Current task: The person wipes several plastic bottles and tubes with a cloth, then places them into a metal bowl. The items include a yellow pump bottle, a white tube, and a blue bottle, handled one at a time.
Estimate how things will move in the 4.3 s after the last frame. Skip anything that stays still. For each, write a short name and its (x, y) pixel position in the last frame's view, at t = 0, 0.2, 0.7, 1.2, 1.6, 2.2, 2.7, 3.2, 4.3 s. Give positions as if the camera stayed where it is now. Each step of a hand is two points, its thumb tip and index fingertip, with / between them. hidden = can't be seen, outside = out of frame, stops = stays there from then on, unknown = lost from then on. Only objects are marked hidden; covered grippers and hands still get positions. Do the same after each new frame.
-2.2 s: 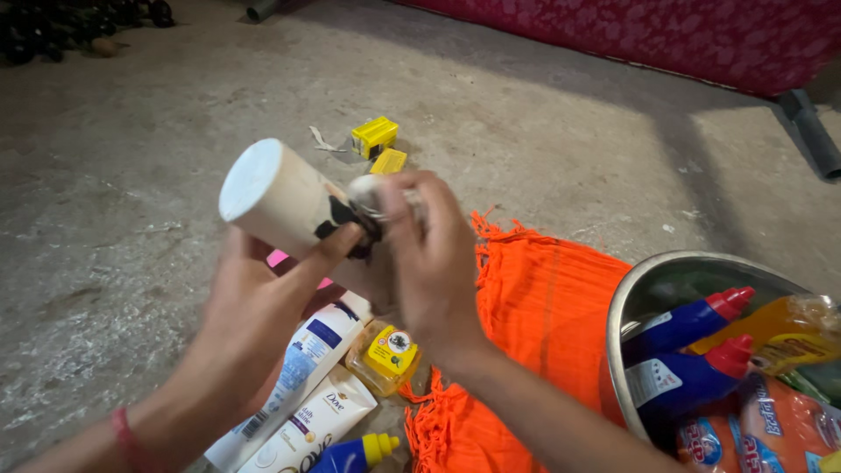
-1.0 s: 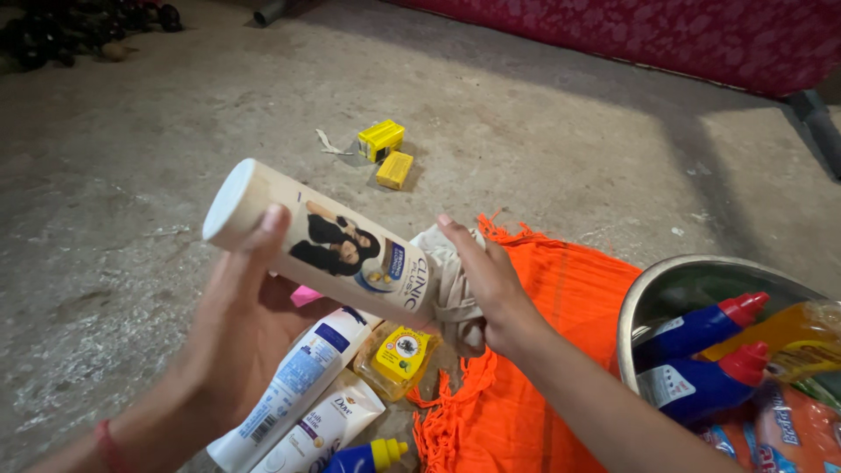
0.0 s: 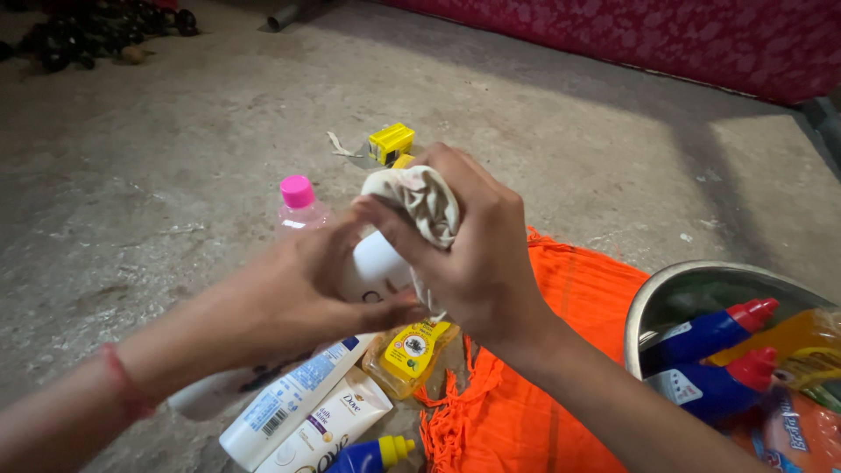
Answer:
white Clinic Plus shampoo bottle: (300, 322) (311, 332) (345, 298) (333, 306) (325, 304) (271, 261) (371, 304) (377, 306) (348, 323)
off-white wiping cloth: (418, 210) (416, 211) (400, 232) (429, 226) (429, 230) (422, 258) (415, 180) (384, 175) (413, 267)
left hand: (418, 317)/(373, 268) (411, 322)/(388, 293) (398, 330)/(393, 259) (391, 349)/(395, 267) (352, 358)/(385, 284) (346, 302)/(352, 210) (419, 339)/(412, 265) (385, 262)/(366, 194) (306, 213)/(344, 231)
right hand: (358, 212)/(392, 199) (371, 209)/(395, 220) (370, 198)/(361, 205) (407, 177)/(401, 216) (406, 176)/(408, 208) (408, 203)/(397, 210) (444, 89)/(410, 105) (365, 197)/(394, 152) (410, 300)/(406, 234)

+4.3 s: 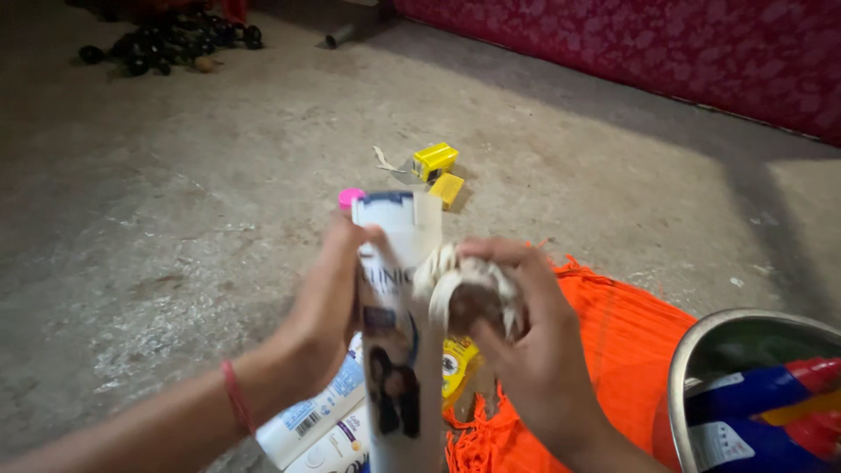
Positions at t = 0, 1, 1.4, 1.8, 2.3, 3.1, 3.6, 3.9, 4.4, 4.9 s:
white Clinic Plus shampoo bottle: (398, 335) (376, 321) (379, 338) (357, 304) (341, 315) (340, 331) (339, 326) (339, 328) (324, 326) (328, 324)
off-white wiping cloth: (470, 289) (442, 345) (434, 335) (398, 410) (426, 398) (415, 397) (399, 401) (414, 397) (405, 394) (399, 392)
left hand: (370, 226)/(400, 245) (382, 210)/(348, 214) (379, 222)/(347, 235) (350, 200)/(306, 217) (325, 198)/(285, 234) (326, 226)/(288, 256) (331, 224)/(279, 253) (324, 228)/(298, 247) (319, 226)/(282, 247) (315, 223)/(291, 239)
right hand: (465, 321)/(468, 256) (440, 372)/(432, 320) (429, 366)/(427, 319) (394, 455)/(379, 424) (407, 437)/(392, 392) (411, 448)/(388, 344) (392, 456)/(389, 329) (401, 443)/(389, 331) (408, 443)/(380, 329) (406, 442)/(391, 328)

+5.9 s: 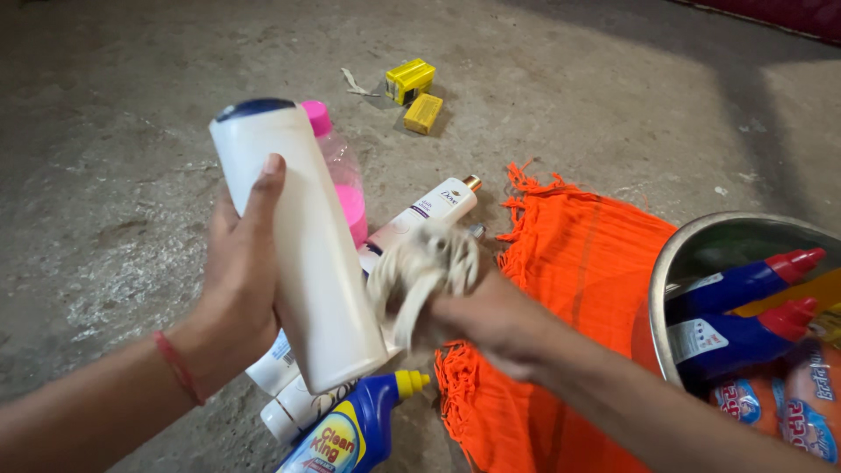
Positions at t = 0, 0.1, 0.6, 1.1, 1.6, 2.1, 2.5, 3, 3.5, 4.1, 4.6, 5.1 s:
white Clinic Plus shampoo bottle: (302, 247) (327, 280) (341, 273) (455, 296) (622, 277) (726, 233) (766, 254) (778, 264) (824, 278) outside outside outside
off-white wiping cloth: (423, 272) (445, 231) (370, 309) (520, 271) (702, 293) (807, 274) outside outside outside outside outside outside
left hand: (272, 167)/(271, 172) (305, 186)/(300, 213) (313, 183)/(324, 205) (418, 209)/(466, 228) (652, 227)/(618, 189) (786, 258)/(733, 163) (808, 308)/(727, 177) (819, 315)/(738, 190) outside/(794, 175) outside outside outside
right hand: (407, 305)/(393, 270) (414, 250)/(412, 223) (373, 355)/(355, 263) (519, 294)/(516, 222) (680, 263)/(659, 247) (748, 233)/(760, 192) (815, 258)/outside outside outside outside outside outside

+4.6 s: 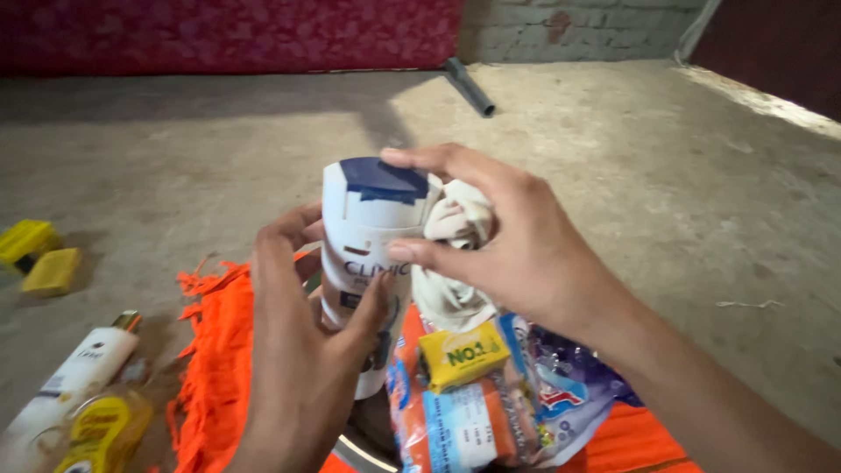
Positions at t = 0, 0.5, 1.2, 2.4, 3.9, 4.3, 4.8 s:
white Clinic Plus shampoo bottle: (371, 279) (458, 237) (508, 210) (490, 224) (471, 227) (459, 219) (461, 218)
off-white wiping cloth: (457, 250) (523, 222) (565, 200) (527, 220) (493, 235) (477, 221) (482, 224)
yellow pump bottle: (452, 239) (452, 239) (452, 239) hidden (431, 256) stops
left hand: (390, 274)/(326, 209) (464, 228)/(410, 179) (504, 201)/(480, 156) (467, 218)/(467, 182) (438, 245)/(423, 212) (441, 251)/(424, 216) (442, 252)/(423, 213)
right hand: (392, 260)/(388, 159) (467, 227)/(485, 116) (522, 188)/(549, 115) (503, 201)/(515, 161) (476, 214)/(489, 171) (466, 207)/(476, 171) (470, 211)/(479, 174)

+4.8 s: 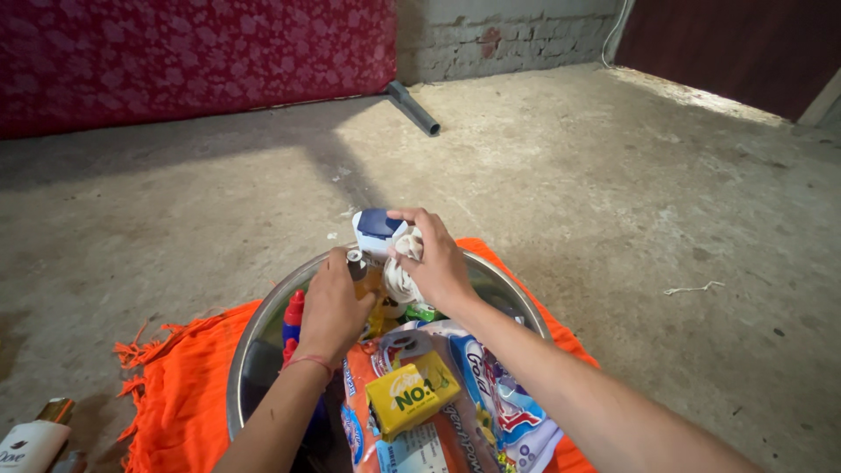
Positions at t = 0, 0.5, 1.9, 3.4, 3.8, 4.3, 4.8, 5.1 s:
white Clinic Plus shampoo bottle: (381, 263) (399, 276) (401, 275) (400, 275) (409, 271) (409, 271) (409, 271) hidden
off-white wiping cloth: (405, 265) (439, 265) (437, 277) (415, 293) (380, 304) (234, 370) outside outside
left hand: (374, 296)/(349, 259) (366, 286)/(341, 257) (370, 272)/(339, 237) (316, 297)/(302, 277) (296, 318)/(279, 296) (156, 413)/(141, 374) outside outside
right hand: (392, 253)/(394, 216) (422, 251)/(415, 219) (409, 273)/(422, 204) (401, 280)/(407, 259) (362, 294)/(367, 270) (211, 360)/(215, 331) outside/(3, 464) outside

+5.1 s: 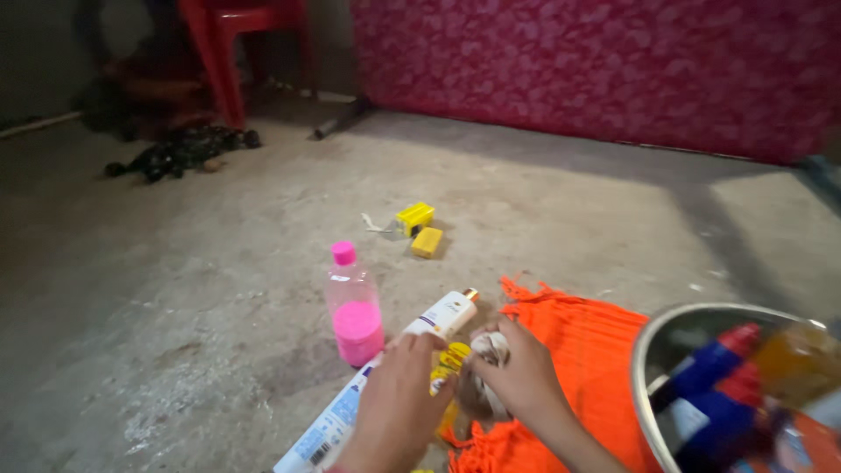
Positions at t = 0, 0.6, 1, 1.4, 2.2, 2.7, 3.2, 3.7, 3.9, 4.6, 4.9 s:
off-white wiping cloth: (489, 368) (463, 406) (459, 412) (466, 418) (466, 442) outside (474, 418) (443, 402) (419, 411) (423, 425) (415, 380)
left hand: (452, 380)/(437, 349) (435, 458)/(416, 403) (432, 448)/(416, 399) (435, 451)/(423, 410) outside/(406, 441) outside (452, 470)/(414, 380) (413, 404)/(397, 365) (389, 394)/(377, 368) (372, 372)/(383, 364) (387, 358)/(394, 366)
right hand: (471, 358)/(482, 335) (444, 396)/(455, 370) (441, 410)/(453, 383) (450, 415)/(463, 386) (457, 444)/(460, 412) outside/(443, 447) (463, 403)/(461, 379) (448, 354)/(428, 354) (413, 392)/(404, 363) (417, 383)/(407, 394) (406, 368)/(409, 353)

